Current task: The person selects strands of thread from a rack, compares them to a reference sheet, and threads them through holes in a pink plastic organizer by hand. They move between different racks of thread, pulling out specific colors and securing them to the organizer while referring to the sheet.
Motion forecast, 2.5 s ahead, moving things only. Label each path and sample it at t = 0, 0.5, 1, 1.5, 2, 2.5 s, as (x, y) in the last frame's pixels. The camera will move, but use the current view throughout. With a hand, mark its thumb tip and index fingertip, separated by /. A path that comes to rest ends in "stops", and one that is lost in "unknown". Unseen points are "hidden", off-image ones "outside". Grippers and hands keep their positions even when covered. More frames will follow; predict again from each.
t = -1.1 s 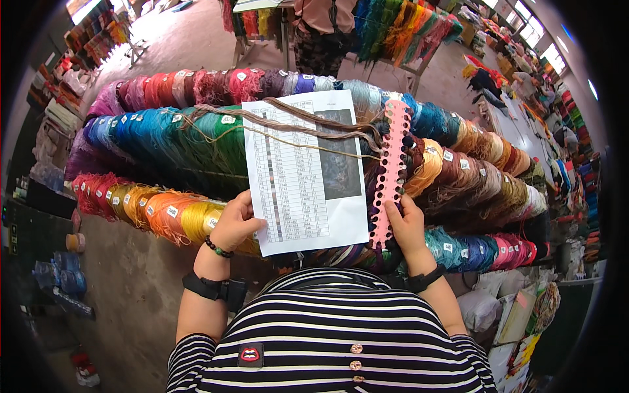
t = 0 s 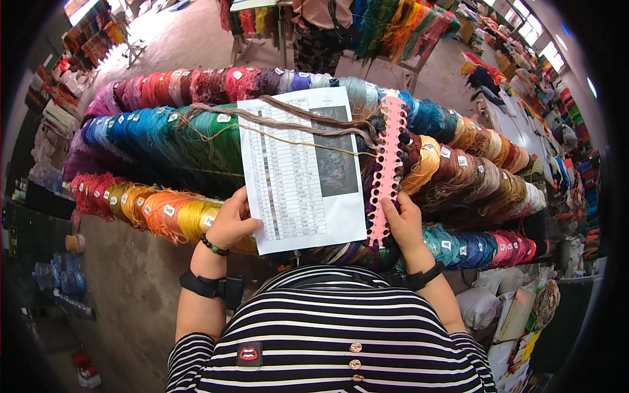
white printed reference sheet: (301, 170) (303, 167) (265, 176) (183, 182) (123, 197) (61, 227)
pink plastic organizer with threads: (387, 170) (389, 170) (398, 179) (348, 166) (191, 179) (34, 153)
left hand: (260, 221)/(264, 185) (262, 211)/(263, 193) (213, 203)/(221, 186) (151, 211)/(158, 191) (104, 197)/(111, 192) (53, 252)/(55, 246)
right hand: (384, 200)/(390, 205) (388, 202)/(394, 211) (401, 223)/(397, 219) (356, 213)/(352, 209) (183, 230)/(193, 223) (31, 213)/(42, 201)

